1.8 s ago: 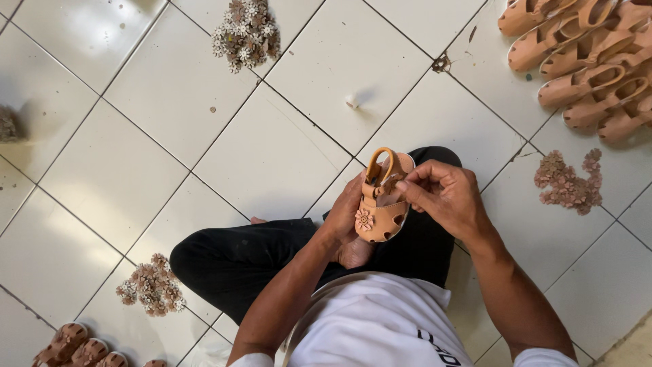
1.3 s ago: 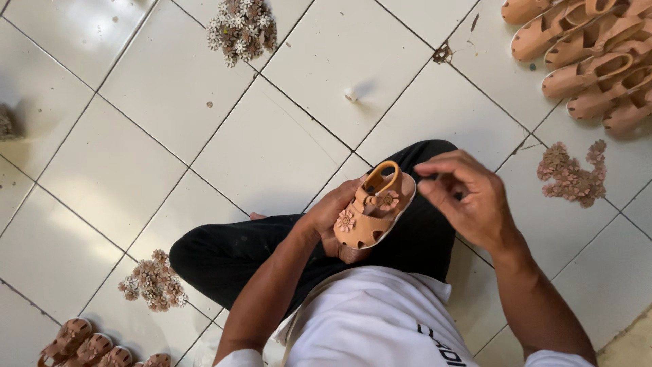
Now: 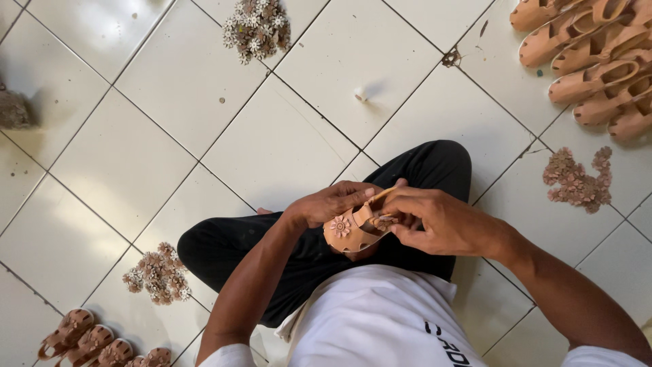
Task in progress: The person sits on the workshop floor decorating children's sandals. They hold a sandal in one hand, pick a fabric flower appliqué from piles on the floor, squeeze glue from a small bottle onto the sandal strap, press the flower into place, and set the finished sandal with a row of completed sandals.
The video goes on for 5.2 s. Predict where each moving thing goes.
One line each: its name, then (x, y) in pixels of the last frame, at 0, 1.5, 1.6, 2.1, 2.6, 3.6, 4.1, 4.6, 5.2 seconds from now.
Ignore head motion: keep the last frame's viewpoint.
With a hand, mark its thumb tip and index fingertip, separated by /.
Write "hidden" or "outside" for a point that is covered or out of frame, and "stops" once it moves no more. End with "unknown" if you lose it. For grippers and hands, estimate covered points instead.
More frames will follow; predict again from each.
tan child's sandal: (362, 222) (350, 194) (349, 194) (348, 199) (315, 166) (277, 125) (286, 135) (278, 152) (277, 153)
small white glue bottle: (361, 97) (361, 97) (361, 97) (361, 97) (361, 97) (357, 80) (374, 136) (344, 171) (344, 171)
left hand: (373, 190)/(388, 202) (335, 173)/(351, 174) (336, 173)/(354, 172) (340, 172)/(360, 177) (289, 156)/(318, 151) (264, 138)/(271, 117) (280, 156)/(275, 127) (278, 173)/(270, 143) (278, 174)/(271, 145)
right hand: (395, 230)/(386, 216) (370, 205)/(380, 184) (364, 200)/(375, 180) (373, 188)/(370, 172) (399, 167)/(399, 179) (348, 83)/(360, 76) (385, 142)/(381, 128) (358, 174)/(358, 157) (352, 175)/(354, 158)

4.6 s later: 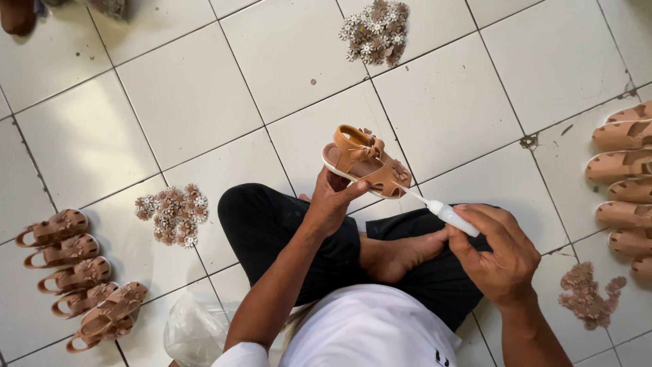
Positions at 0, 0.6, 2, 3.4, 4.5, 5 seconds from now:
tan child's sandal: (367, 164) (366, 165) (370, 166) (320, 172) (161, 231) (160, 226)
small white glue bottle: (451, 217) (445, 215) (452, 214) (434, 148) stops
left hand: (364, 185)/(358, 152) (364, 186)/(357, 154) (367, 184)/(361, 155) (317, 191)/(305, 165) (165, 242)/(157, 231) (162, 237)/(158, 229)
right hand: (451, 222)/(463, 208) (443, 220)/(455, 207) (453, 216)/(465, 204) (437, 162)/(440, 162) (147, 187)/(145, 179) (146, 188)/(147, 183)

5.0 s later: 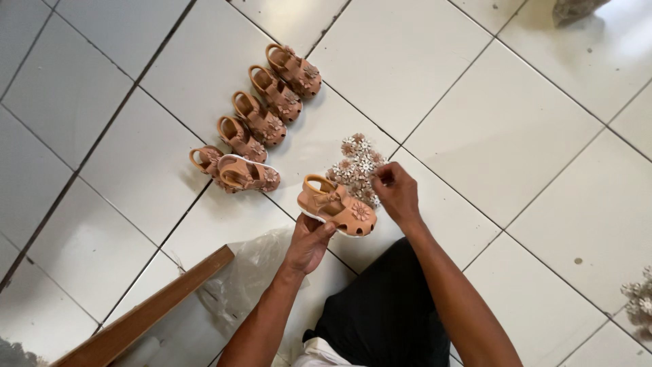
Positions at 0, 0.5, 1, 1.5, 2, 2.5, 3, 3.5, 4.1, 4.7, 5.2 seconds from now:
tan child's sandal: (337, 206) (377, 227) (478, 347) outside outside outside outside outside outside outside outside
tan fabric flower appliqué: (376, 175) (452, 267) outside outside outside outside outside outside outside outside outside
left hand: (333, 223)/(329, 198) (371, 248)/(369, 214) outside/(474, 332) outside outside outside outside outside outside outside outside
right hand: (370, 171)/(374, 167) (459, 272)/(456, 262) outside outside outside outside outside outside outside outside outside

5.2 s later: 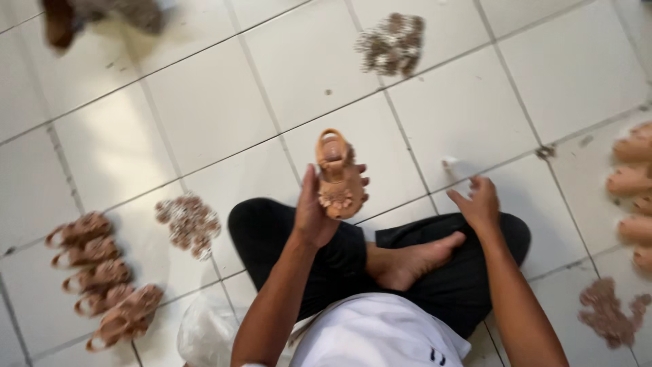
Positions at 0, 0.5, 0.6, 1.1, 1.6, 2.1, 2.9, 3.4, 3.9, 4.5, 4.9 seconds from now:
tan child's sandal: (339, 176) (362, 173) (362, 176) (364, 184) (362, 187) (363, 188) (359, 188) (343, 178) (345, 168) (345, 125) (342, 128)
small white glue bottle: (448, 164) (461, 165) (468, 173) (449, 235) (440, 237) (444, 240) (444, 237) (436, 154) stops
tan fabric flower appliqué: (328, 199) (346, 194) (347, 197) (348, 210) (346, 214) (347, 214) (342, 214) hidden hidden hidden hidden
left hand: (309, 166)/(350, 156) (340, 164)/(369, 161) (337, 167)/(366, 163) (338, 177)/(370, 173) (336, 180)/(369, 176) (337, 182)/(368, 177) (332, 181)/(364, 178) (319, 173)/(346, 168) (326, 161)/(352, 158) (326, 118)/(351, 115) (324, 123)/(349, 120)
right hand: (442, 185)/(471, 170) (452, 162)/(464, 161) (465, 176)/(469, 169) (449, 241)/(457, 225) (435, 245)/(445, 230) (439, 245)/(450, 232) (440, 240)/(448, 226) (425, 150)/(434, 145) (459, 135)/(466, 126) (374, 24)/(367, 14) (372, 37)/(374, 35)

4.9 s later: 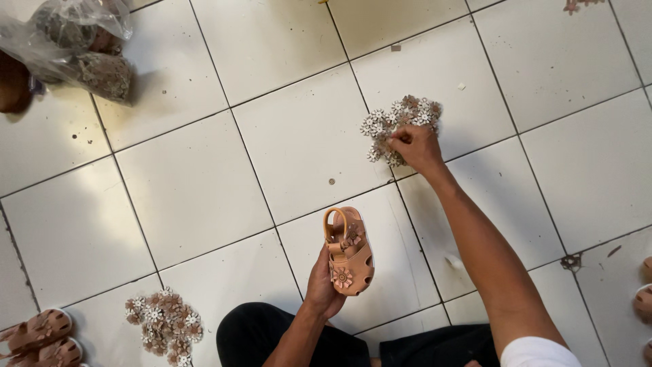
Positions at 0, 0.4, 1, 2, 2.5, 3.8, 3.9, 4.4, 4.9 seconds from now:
tan child's sandal: (348, 252) (345, 248) (342, 237) (359, 357) outside outside outside outside outside
tan fabric flower appliqué: hidden hidden (394, 123) outside outside outside outside outside outside
left hand: (327, 242)/(357, 242) (325, 240)/(353, 237) (321, 231)/(350, 227) (332, 329)/(368, 322) outside/(384, 355) outside outside outside outside
right hand: (385, 136)/(386, 132) (376, 113)/(379, 100) (392, 109)/(388, 114) outside outside outside outside outside outside

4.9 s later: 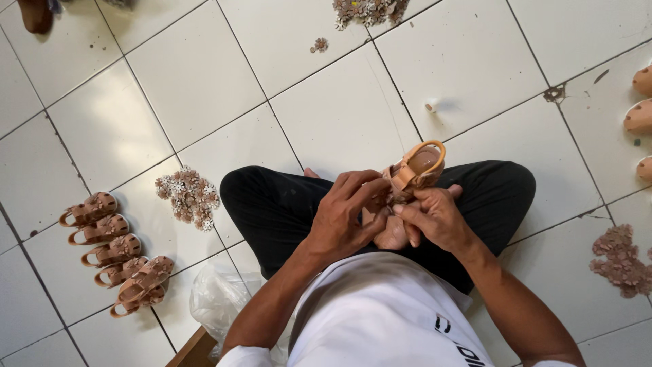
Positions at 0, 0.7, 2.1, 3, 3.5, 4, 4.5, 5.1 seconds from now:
tan child's sandal: (407, 178) (389, 183) (355, 173) (98, 253) (109, 255) (109, 255) hidden hidden
tan fabric flower appliqué: (393, 203) (375, 206) hidden hidden hidden hidden hidden hidden
left hand: (383, 212)/(385, 183) (359, 166)/(388, 182) (340, 175)/(364, 174) (142, 232)/(93, 250) (204, 196)/(152, 215) (186, 169)/(140, 187) (325, 160)/(317, 136) (423, 157)/(424, 138)
right hand: (399, 208)/(392, 210) (382, 213)/(378, 209) (357, 181)/(359, 158) (335, 166)/(328, 147) (349, 183)/(341, 165) (362, 170)/(366, 167) (356, 180)/(358, 167) (505, 197)/(514, 190)

